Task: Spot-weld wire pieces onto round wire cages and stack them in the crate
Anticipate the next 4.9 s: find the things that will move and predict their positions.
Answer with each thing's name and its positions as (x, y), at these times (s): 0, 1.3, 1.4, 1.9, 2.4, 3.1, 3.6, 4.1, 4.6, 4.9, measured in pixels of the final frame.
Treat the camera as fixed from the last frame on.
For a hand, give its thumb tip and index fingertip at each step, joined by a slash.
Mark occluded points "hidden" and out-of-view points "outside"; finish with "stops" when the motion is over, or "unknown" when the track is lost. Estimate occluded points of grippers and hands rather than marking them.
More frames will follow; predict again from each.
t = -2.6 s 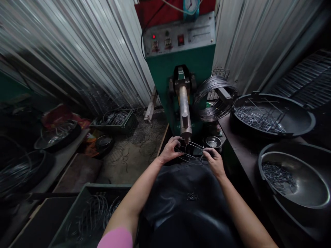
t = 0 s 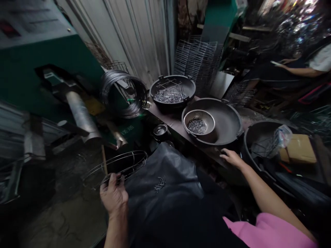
round wire cage: (116, 169) (113, 172) (113, 170) (114, 154) (116, 152) (114, 155) (113, 155) (120, 153) (118, 155) (118, 155)
flat metal file: (223, 153) (132, 155) (132, 153) (126, 140) (129, 138) (130, 140) (118, 138) (146, 130) (136, 139) (127, 142)
left hand: (115, 173)/(111, 178) (123, 175)/(122, 175) (123, 172)/(122, 173) (119, 158)/(118, 159) (120, 155)/(118, 156) (106, 163)/(107, 165) (102, 162)/(106, 164) (130, 153)/(120, 159) (117, 158)/(119, 160) (115, 159)/(120, 159)
right hand: (220, 155)/(218, 153) (128, 162)/(128, 158) (128, 160)/(127, 156) (123, 147)/(124, 145) (127, 143)/(128, 141) (126, 145)/(126, 141) (114, 144)/(117, 143) (142, 133)/(143, 134) (131, 145)/(133, 141) (123, 148)/(124, 144)

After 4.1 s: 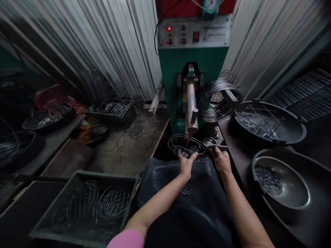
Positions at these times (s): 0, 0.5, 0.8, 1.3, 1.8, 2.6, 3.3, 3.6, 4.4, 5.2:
flat metal file: (219, 147) (209, 149) (202, 147) (200, 143) (199, 140) (202, 145) (199, 140) (204, 138) (211, 151) (199, 139)
left hand: (195, 155)/(181, 150) (185, 150)/(182, 151) (184, 150)/(183, 151) (183, 148)/(183, 150) (184, 146)/(185, 150) (172, 147)/(179, 149) (172, 144)/(181, 148) (174, 147)/(186, 152) (203, 165)/(196, 158) (196, 155)/(188, 149)
right hand: (215, 148)/(213, 148) (203, 151)/(204, 148) (198, 149)/(199, 146) (195, 145)/(195, 144) (195, 142)/(196, 141) (198, 148)/(199, 146) (195, 141)/(197, 141) (198, 141)/(200, 141) (207, 154)/(207, 151) (194, 141)/(197, 141)

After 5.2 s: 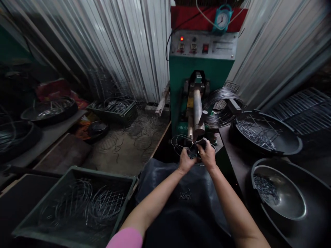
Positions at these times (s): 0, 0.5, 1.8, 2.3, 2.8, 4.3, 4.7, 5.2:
flat metal file: (202, 142) (214, 146) (202, 145) (201, 142) (228, 148) (223, 142) (222, 156) (220, 156)
left hand: (197, 158)/(190, 151) (198, 157)/(190, 153) (186, 149)/(179, 149) (185, 147)/(180, 147) (195, 154)/(180, 148) (182, 149)/(183, 151) (190, 151)/(187, 152) (182, 150)/(185, 153)
right hand: (197, 144)/(199, 144) (210, 146)/(210, 145) (198, 146)/(199, 145) (197, 144)/(199, 143) (221, 150)/(222, 147) (215, 142)/(215, 140) (216, 156)/(217, 153) (215, 157)/(215, 154)

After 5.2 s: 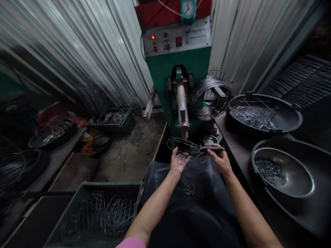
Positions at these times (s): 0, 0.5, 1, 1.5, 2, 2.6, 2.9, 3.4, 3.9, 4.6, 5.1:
flat metal file: (213, 147) (204, 144) (203, 145) (201, 143) (197, 142) (201, 136) (215, 143) (275, 217) (248, 188) (213, 152) (217, 156)
left hand: (177, 149)/(182, 151) (174, 148)/(180, 151) (172, 150)/(178, 152) (172, 148)/(178, 152) (173, 146)/(179, 149) (172, 144)/(178, 148) (173, 144)/(179, 148) (173, 143)/(180, 147) (172, 148)/(179, 155) (173, 143)/(178, 151) (173, 143)/(178, 151)
right hand: (208, 149)/(208, 146) (199, 147)/(200, 143) (196, 147)/(197, 145) (194, 147)/(194, 143) (192, 144)/(192, 141) (194, 138)/(195, 135) (206, 144)/(209, 139) (275, 224)/(272, 219) (294, 236)/(290, 239) (207, 153)/(209, 150) (213, 158)/(213, 154)

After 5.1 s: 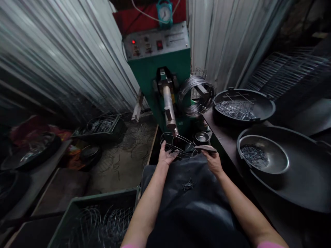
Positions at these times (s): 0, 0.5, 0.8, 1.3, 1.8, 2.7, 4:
round wire cage: (178, 145) (178, 145) (178, 145) (179, 145) (174, 146) (173, 149) (149, 153)
flat metal file: (206, 148) (276, 208) hidden hidden hidden hidden hidden
left hand: (164, 141)/(171, 149) (173, 155)/(179, 160) (177, 154)/(188, 156) (179, 156)/(185, 156) (175, 161)/(175, 162) (164, 169)/(161, 165) (140, 172)/(143, 175)
right hand: (202, 150)/(203, 146) (282, 213)/(272, 204) (269, 202)/(263, 196) (206, 173)/(203, 168) (206, 174)/(204, 172) (203, 171)/(202, 170) (186, 189)/(183, 186)

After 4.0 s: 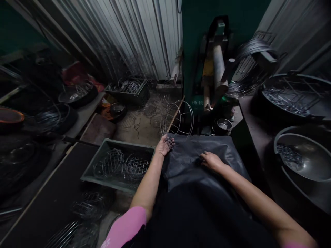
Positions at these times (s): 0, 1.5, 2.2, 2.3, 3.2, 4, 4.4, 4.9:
round wire cage: (177, 121) (184, 129) (198, 127) (198, 127) (197, 115) (198, 122) (203, 127) (201, 120)
left hand: (166, 134)/(168, 137) (173, 138)/(170, 139) (182, 138)/(175, 125) (183, 136)/(177, 123) (186, 123)/(180, 114) (186, 128)/(178, 121) (187, 130)/(183, 124) (185, 124)/(181, 124)
right hand: (204, 162)/(201, 159) (211, 157)/(209, 160) (238, 153)/(236, 152) (235, 155)/(235, 153) (235, 158)/(233, 159) (220, 167)/(219, 167) (220, 166)/(217, 167) (231, 155)/(229, 157)

